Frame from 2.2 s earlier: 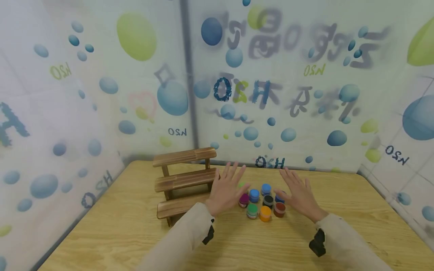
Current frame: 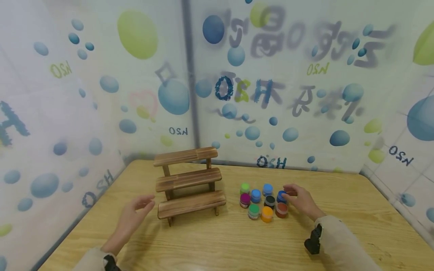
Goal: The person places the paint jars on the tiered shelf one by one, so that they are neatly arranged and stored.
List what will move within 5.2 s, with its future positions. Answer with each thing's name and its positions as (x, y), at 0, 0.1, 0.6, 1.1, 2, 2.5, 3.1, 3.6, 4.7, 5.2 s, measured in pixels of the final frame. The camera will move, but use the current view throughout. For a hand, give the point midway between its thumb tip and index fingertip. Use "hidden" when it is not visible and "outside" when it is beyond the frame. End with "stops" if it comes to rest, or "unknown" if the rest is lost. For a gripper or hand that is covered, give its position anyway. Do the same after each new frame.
dark blue paint jar: (281, 196) (281, 196) (282, 196) (283, 196) (284, 195) (285, 188) (270, 176) (253, 169) (211, 153) (196, 151)
left hand: (150, 199) (151, 199) (157, 202) stops
right hand: (279, 191) (279, 191) (277, 193) (277, 194) (279, 192) (279, 186) (264, 176) (247, 168) (205, 152) (190, 150)

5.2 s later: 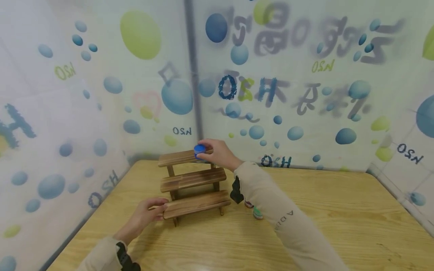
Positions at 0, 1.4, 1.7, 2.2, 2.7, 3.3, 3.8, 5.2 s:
dark blue paint jar: (200, 151) (174, 156) (171, 156) stops
right hand: (194, 150) (168, 154) (165, 154) (163, 154) (163, 154) (165, 152) (174, 151) (258, 172)

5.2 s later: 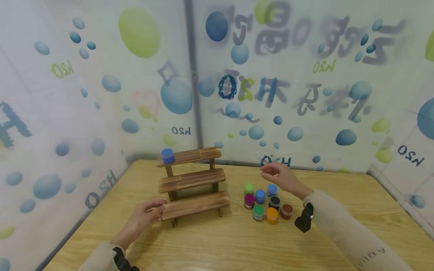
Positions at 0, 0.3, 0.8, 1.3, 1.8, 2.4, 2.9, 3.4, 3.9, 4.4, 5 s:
reddish-brown paint jar: (286, 211) (286, 211) (286, 211) (287, 211) (288, 211) (289, 210) (290, 207) (290, 204) (287, 200) (276, 195) (256, 191)
right hand: (257, 173) (271, 182) (282, 199) (282, 206) (281, 209) (282, 208) (284, 204) (286, 200) (283, 195) (271, 190) (250, 188)

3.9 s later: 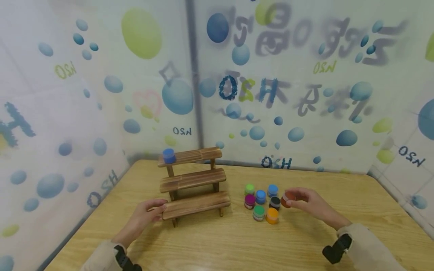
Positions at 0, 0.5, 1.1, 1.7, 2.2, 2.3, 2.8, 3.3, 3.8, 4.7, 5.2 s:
reddish-brown paint jar: (287, 200) (276, 195) (257, 191) (242, 177) (227, 172) (224, 172) (211, 163) (202, 154) (195, 151) (190, 152) (189, 152)
right hand: (283, 195) (272, 190) (250, 188) (236, 176) (221, 170) (218, 170) (204, 163) (194, 153) (188, 149) (184, 150) (184, 150)

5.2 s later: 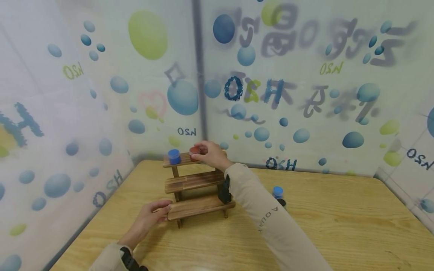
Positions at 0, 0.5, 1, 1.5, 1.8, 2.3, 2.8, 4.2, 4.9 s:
right hand: (189, 151) (190, 150) (197, 151) (210, 160) (221, 167) (249, 175) (269, 186) (278, 201) (276, 203)

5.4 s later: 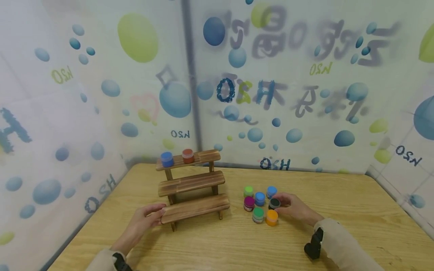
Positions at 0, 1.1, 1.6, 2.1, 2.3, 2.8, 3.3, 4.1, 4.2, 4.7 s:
black paint jar: (274, 204) (276, 203) (279, 199) (279, 193) (279, 192) (273, 184) (263, 169) (234, 158) (232, 158) (218, 157)
right hand: (269, 204) (270, 202) (273, 198) (273, 191) (273, 191) (269, 183) (258, 169) (230, 157) (227, 157) (213, 156)

